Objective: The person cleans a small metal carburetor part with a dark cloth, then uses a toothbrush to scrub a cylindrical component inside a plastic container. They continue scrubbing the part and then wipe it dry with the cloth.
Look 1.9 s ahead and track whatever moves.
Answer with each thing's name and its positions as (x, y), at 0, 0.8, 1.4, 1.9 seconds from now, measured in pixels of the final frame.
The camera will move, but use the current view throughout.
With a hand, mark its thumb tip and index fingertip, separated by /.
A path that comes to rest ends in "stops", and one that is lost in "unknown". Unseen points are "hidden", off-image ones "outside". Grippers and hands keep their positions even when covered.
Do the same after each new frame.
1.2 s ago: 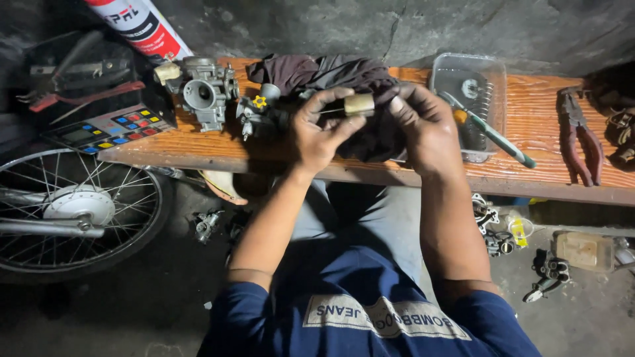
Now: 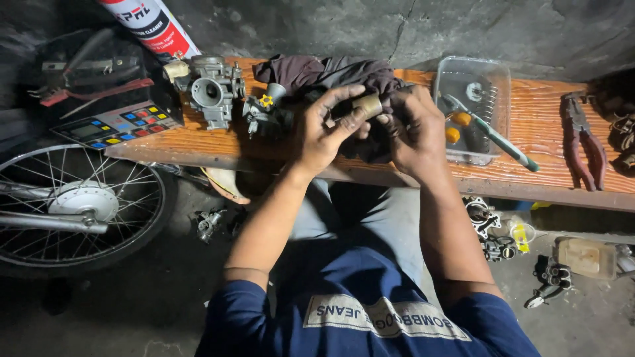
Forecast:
left hand: (364, 110)/(361, 89) (383, 123)/(369, 91) (373, 120)/(375, 102) (363, 130)/(352, 94)
right hand: (379, 114)/(386, 107) (389, 107)/(386, 110) (394, 108)/(388, 113) (381, 120)/(372, 106)

